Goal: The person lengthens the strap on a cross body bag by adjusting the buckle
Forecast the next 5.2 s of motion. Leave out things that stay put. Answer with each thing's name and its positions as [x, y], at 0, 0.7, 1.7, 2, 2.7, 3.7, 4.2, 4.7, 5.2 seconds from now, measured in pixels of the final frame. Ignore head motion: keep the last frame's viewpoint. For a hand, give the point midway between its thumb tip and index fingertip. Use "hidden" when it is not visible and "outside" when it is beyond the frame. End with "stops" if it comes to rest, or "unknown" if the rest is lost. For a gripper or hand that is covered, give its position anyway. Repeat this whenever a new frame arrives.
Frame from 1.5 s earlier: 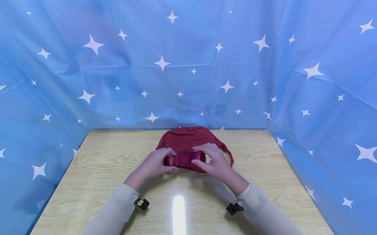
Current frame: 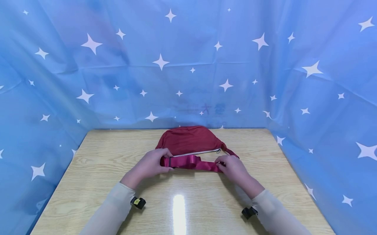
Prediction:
right hand: [221, 165] [211, 164] [222, 164] [220, 165] [195, 167] [209, 165] [215, 164] [191, 164] [191, 161]

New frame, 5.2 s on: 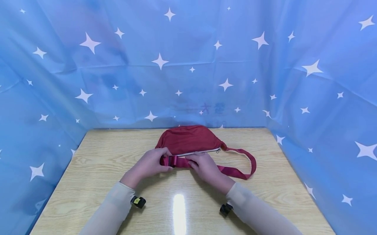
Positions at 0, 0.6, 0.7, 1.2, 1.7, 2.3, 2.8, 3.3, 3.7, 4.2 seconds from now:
right hand: [191, 161] [198, 160] [199, 160] [205, 160] [196, 161] [180, 161] [183, 161] stops

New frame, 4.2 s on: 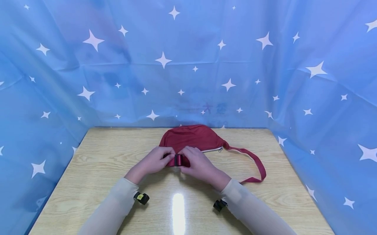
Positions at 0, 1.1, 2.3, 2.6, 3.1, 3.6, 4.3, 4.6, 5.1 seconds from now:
right hand: [184, 162] [186, 161] [183, 162] [180, 161] [185, 159] [188, 160] [186, 163] [188, 163] [201, 159]

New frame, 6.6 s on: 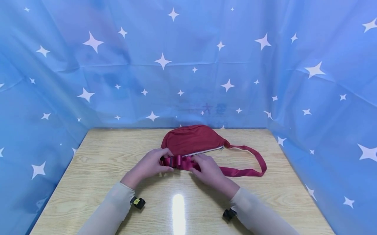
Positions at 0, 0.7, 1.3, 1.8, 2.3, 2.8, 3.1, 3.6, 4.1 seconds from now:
left hand: [177, 165] [176, 164] [175, 165] [175, 164] [178, 163] [176, 162] [172, 161] [167, 158] [160, 160]
right hand: [194, 165] [205, 161] [214, 161] [213, 161] [182, 163] [180, 163] [180, 161] [190, 158] [200, 161]

